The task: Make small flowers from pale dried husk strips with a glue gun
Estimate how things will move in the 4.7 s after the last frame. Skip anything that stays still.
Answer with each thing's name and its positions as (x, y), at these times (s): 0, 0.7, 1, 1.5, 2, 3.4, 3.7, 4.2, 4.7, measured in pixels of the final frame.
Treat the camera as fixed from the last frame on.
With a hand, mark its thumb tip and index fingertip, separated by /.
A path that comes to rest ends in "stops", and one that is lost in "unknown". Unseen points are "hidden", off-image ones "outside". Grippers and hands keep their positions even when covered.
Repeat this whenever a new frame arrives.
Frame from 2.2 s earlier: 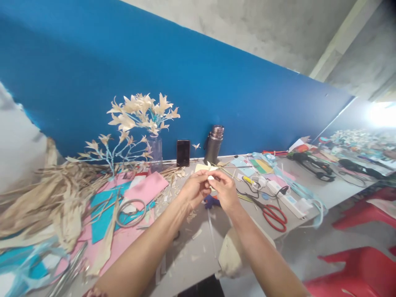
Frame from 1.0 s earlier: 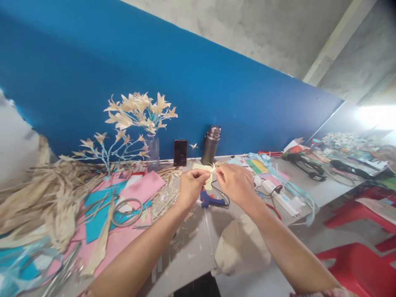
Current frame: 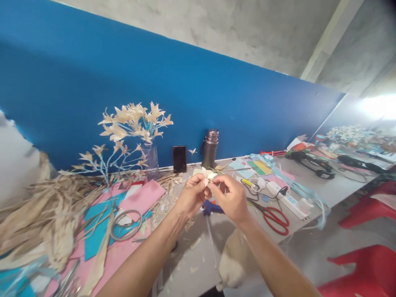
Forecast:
small pale husk flower: (209, 177) (210, 181) (211, 182) (211, 180) (212, 179) (212, 180) (216, 176) (212, 187) (212, 180)
left hand: (210, 182)/(207, 181) (211, 185)/(209, 184) (210, 184)/(208, 185) (209, 183)/(207, 186) (211, 182)/(209, 185) (211, 184)/(212, 184) (210, 182)/(215, 180) (211, 188)/(212, 190) (210, 183)/(209, 187)
right hand: (211, 183)/(212, 186) (211, 184)/(212, 186) (210, 184)/(212, 188) (214, 185)/(215, 181) (214, 185)/(220, 171) (221, 182)/(215, 184) (223, 181)/(218, 182) (220, 187)/(214, 190) (213, 185)/(214, 188)

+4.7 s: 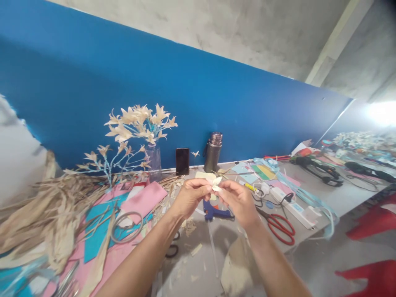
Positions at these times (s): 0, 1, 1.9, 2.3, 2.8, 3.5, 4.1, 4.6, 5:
small pale husk flower: (215, 184) (216, 184) (218, 188) (209, 201) (171, 221) (175, 222) (177, 219) (168, 212) (175, 217)
left hand: (213, 187)/(212, 191) (214, 187)/(214, 189) (215, 184)/(216, 191) (209, 203)/(208, 205) (174, 229)/(172, 225) (176, 220)/(175, 226) (179, 222)/(177, 224) (168, 217)/(165, 221) (172, 220)/(168, 225)
right hand: (217, 189)/(217, 193) (215, 188)/(214, 192) (222, 193)/(222, 200) (213, 205)/(216, 214) (190, 217)/(190, 219) (179, 223)/(180, 225) (182, 216)/(182, 220) (203, 189)/(205, 192) (194, 186)/(192, 187)

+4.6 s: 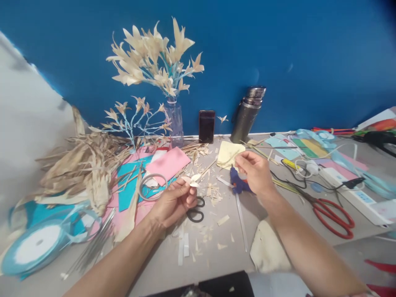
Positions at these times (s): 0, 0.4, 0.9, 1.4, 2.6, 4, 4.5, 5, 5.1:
small pale husk flower: (192, 180) (200, 186) (195, 185) (198, 184) (192, 181) hidden hidden (175, 217) (164, 218)
cream cloth: (272, 247) (272, 247) (272, 247) (272, 247) (272, 247) hidden hidden (305, 219) (307, 219)
right hand: (235, 158)/(236, 163) (219, 155)/(217, 156) (212, 153)/(211, 152) (212, 155)/(212, 156) (235, 148)/(234, 146) unknown

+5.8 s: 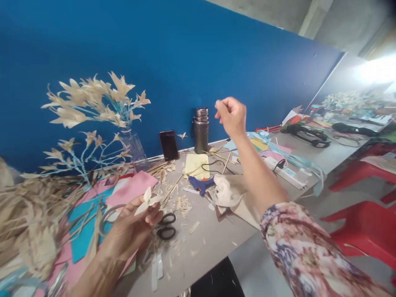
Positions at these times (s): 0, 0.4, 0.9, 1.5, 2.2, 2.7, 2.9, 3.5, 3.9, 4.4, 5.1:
small pale husk flower: (148, 200) (156, 204) (160, 204) (168, 209) (174, 215) (174, 213) (172, 211) (173, 211) (170, 197) (178, 199) (185, 175)
left hand: (152, 205)/(149, 206) (160, 207)/(156, 207) (158, 207)/(159, 209) (165, 208)/(165, 211) (169, 213)/(171, 216) (171, 215)/(171, 218) (169, 213)/(169, 216) (170, 217)/(170, 217) (165, 199)/(166, 203) (175, 193)/(175, 199) (183, 176)/(184, 179)
right hand: (219, 103)/(217, 112) (209, 151)/(209, 157) (167, 204)/(165, 205) (170, 204)/(170, 204) (171, 208)/(173, 209) (172, 197)/(170, 203) (173, 193)/(171, 202) (171, 200)/(173, 201) (167, 197)/(164, 199) (209, 183)/(206, 182) (211, 184)/(203, 181)

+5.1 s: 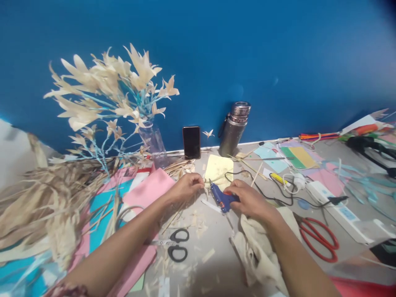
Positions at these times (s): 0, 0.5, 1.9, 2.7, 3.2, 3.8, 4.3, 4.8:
small pale husk flower: (206, 186) (204, 191) (206, 194) (206, 194) (205, 194) (204, 191) (212, 193) (214, 200)
blue glue gun: (223, 199) (248, 171) (233, 186) (234, 186) (232, 187) (229, 189) (222, 210) (222, 210)
left hand: (203, 186)/(204, 189) (202, 185)/(203, 189) (204, 187)/(206, 193) (204, 187)/(204, 193) (204, 186)/(203, 193) (206, 184)/(204, 189) (209, 190)/(210, 194) (212, 193)/(216, 198)
right hand: (234, 203)/(225, 196) (252, 177)/(240, 174) (238, 198)/(231, 198) (238, 200)/(232, 201) (237, 201)/(233, 202) (230, 202)/(231, 200) (225, 185)/(221, 186) (213, 190)/(214, 188)

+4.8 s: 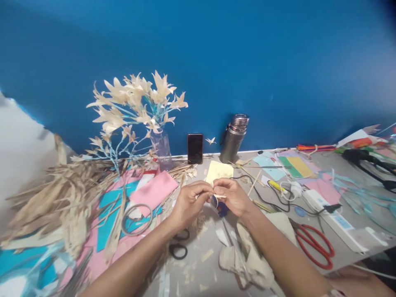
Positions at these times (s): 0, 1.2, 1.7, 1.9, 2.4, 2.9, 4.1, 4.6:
left hand: (213, 192)/(217, 197) (209, 196)/(208, 201) (208, 197)/(209, 201) (210, 197)/(209, 201) (210, 197)/(206, 193) (211, 199)/(210, 196) (212, 198)/(211, 200) (211, 194)/(208, 197)
right hand: (214, 190)/(215, 189) (217, 196)/(219, 196) (216, 198)/(218, 199) (217, 198)/(218, 200) (216, 197)/(216, 199) (216, 200)/(217, 201) (217, 195)/(217, 192) (217, 194)/(218, 198)

